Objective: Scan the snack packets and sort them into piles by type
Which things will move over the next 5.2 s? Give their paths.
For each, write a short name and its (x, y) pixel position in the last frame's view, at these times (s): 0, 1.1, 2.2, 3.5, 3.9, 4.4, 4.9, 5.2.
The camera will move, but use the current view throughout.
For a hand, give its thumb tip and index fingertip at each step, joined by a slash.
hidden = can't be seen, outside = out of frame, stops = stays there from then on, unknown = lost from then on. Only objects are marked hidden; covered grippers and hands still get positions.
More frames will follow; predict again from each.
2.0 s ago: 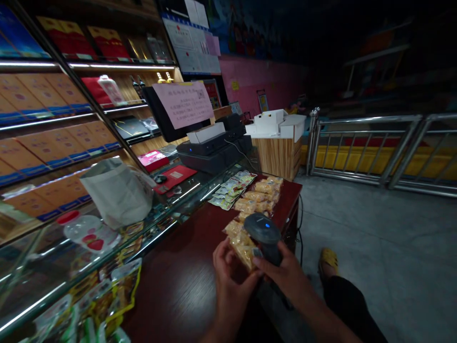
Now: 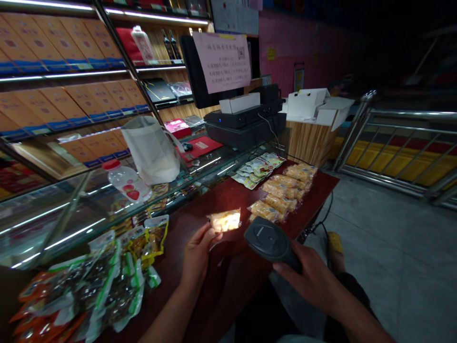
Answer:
black handheld barcode scanner: (271, 243) (276, 239) (322, 212) (257, 215) (243, 215) (242, 230) (243, 235) (245, 233)
clear-wrapped golden snack packet: (226, 221) hidden (177, 215) stops
clear-wrapped golden snack packet: hidden hidden (261, 229) (240, 238) (213, 237) (201, 232) (202, 232) (188, 231)
right hand: (271, 261)/(267, 243) (275, 256)/(273, 243) (319, 226)/(313, 235) (250, 238)/(257, 229) (239, 233)/(246, 230) (243, 244)/(252, 252) (245, 249)/(255, 256) (247, 246)/(258, 255)

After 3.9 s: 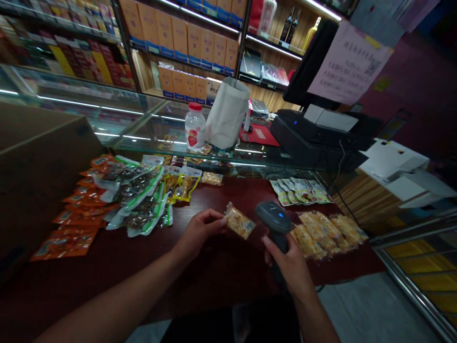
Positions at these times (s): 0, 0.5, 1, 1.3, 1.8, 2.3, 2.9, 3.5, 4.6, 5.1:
black handheld barcode scanner: (276, 225) (268, 237) (266, 242) (269, 243) (275, 247) (283, 250) (322, 248) (330, 249) (269, 226) (263, 231)
clear-wrapped golden snack packet: (239, 222) (229, 208) (231, 209) (217, 198) (211, 196) (216, 187) (214, 183) stops
clear-wrapped golden snack packet: hidden hidden hidden hidden hidden hidden (289, 246) (282, 236) (235, 205) (234, 203)
left hand: (228, 222)/(222, 222) (219, 211)/(215, 210) (219, 210)/(216, 210) (210, 201)/(204, 204) (203, 206)/(207, 199) (213, 192)/(217, 191) (242, 210)/(246, 199) (279, 249)/(271, 216) (226, 206)/(225, 200) (225, 206)/(223, 198)
right hand: (264, 237)/(267, 239) (265, 252)/(263, 264) (263, 258)/(265, 270) (268, 257)/(268, 271) (275, 264)/(273, 276) (282, 268)/(280, 278) (324, 262)/(308, 267) (324, 253)/(313, 258) (263, 238)/(265, 246) (258, 244)/(259, 250)

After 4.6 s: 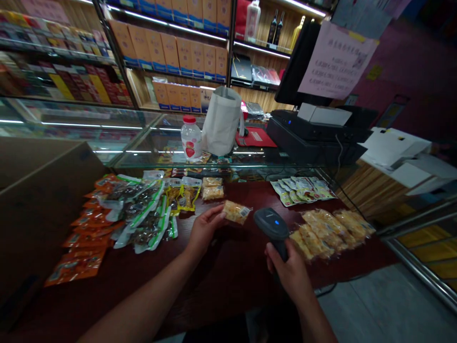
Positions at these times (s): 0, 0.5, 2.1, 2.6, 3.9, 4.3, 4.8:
black handheld barcode scanner: (272, 230) (266, 235) (281, 241) (397, 259) (346, 241) (330, 226) (311, 237)
clear-wrapped golden snack packet: (236, 212) (235, 210) hidden (215, 175) stops
clear-wrapped golden snack packet: hidden hidden (302, 244) (302, 244) (297, 237) (279, 211) (262, 194)
right hand: (267, 242)/(270, 250) (262, 249)/(265, 254) (277, 258)/(277, 261) (386, 263)/(364, 261) (319, 246)/(326, 250) (313, 234)/(312, 240) (315, 253)/(297, 263)

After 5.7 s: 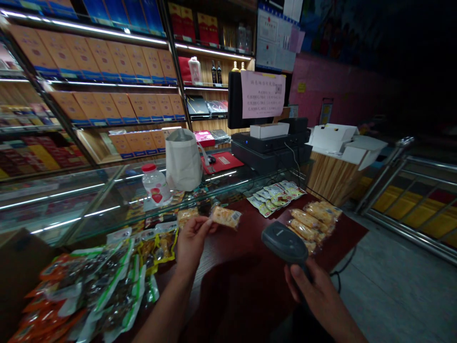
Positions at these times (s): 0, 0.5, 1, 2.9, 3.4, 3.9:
black handheld barcode scanner: (286, 246) (297, 249) (297, 252) (327, 241) (321, 235) (313, 233)
clear-wrapped golden snack packet: (226, 217) (190, 220) (189, 225) stops
clear-wrapped golden snack packet: hidden hidden hidden (300, 248) (290, 251) (281, 245)
left hand: (214, 220)/(209, 222) (181, 230)/(175, 229) (180, 235)/(177, 234) (305, 267)/(282, 229) (283, 249)/(275, 238) (265, 240)/(257, 240)
right hand: (289, 262)/(289, 279) (300, 264)/(298, 281) (300, 269)/(299, 286) (314, 255)/(316, 255) (302, 252)/(305, 248) (298, 248)/(301, 248)

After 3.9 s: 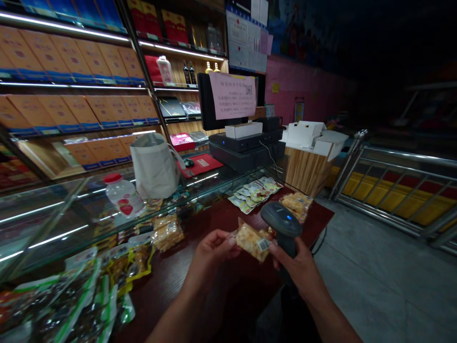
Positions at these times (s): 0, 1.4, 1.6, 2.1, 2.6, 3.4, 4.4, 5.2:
black handheld barcode scanner: (282, 225) (273, 245) (274, 246) (288, 244) (294, 244) (318, 237) (239, 216) (239, 233)
clear-wrapped golden snack packet: (253, 241) (234, 226) (233, 227) (166, 218) stops
clear-wrapped golden snack packet: hidden hidden hidden (268, 245) (268, 245) (267, 236) (207, 227) (200, 226)
left hand: (237, 239)/(233, 240) (221, 229)/(217, 229) (221, 228)/(217, 230) (154, 229)/(152, 231) unknown
right hand: (269, 241)/(274, 241) (274, 258)/(277, 270) (277, 260)/(281, 277) (291, 258)/(288, 273) (296, 259)/(295, 272) (312, 247)/(306, 246) (235, 226)/(238, 225) (243, 233)/(246, 249)

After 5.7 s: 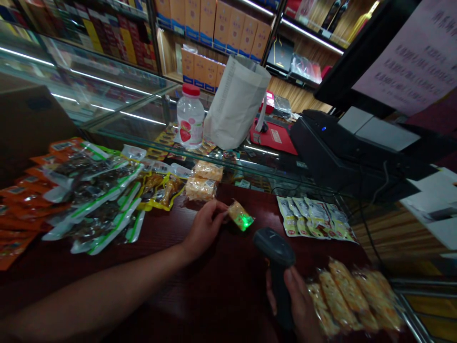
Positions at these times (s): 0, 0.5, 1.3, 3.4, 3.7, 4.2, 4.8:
black handheld barcode scanner: (276, 257) (280, 253) (278, 257) (308, 295) (355, 320) (326, 319) (293, 324)
clear-wrapped golden snack packet: (240, 215) (241, 217) (241, 221) (194, 210) stops
clear-wrapped golden snack packet: hidden hidden hidden (315, 280) (250, 277) (267, 336) (226, 250)
left hand: (227, 212)/(226, 214) (228, 212)/(227, 214) (230, 216)/(227, 217) (326, 326)/(299, 237) (260, 331)/(233, 250) (252, 335)/(246, 293) (210, 252)/(204, 237)
right hand: (283, 268)/(270, 273) (288, 265)/(272, 260) (290, 272)/(270, 264) (305, 275)/(292, 273) outside/(322, 313) outside/(299, 327) outside/(286, 324)

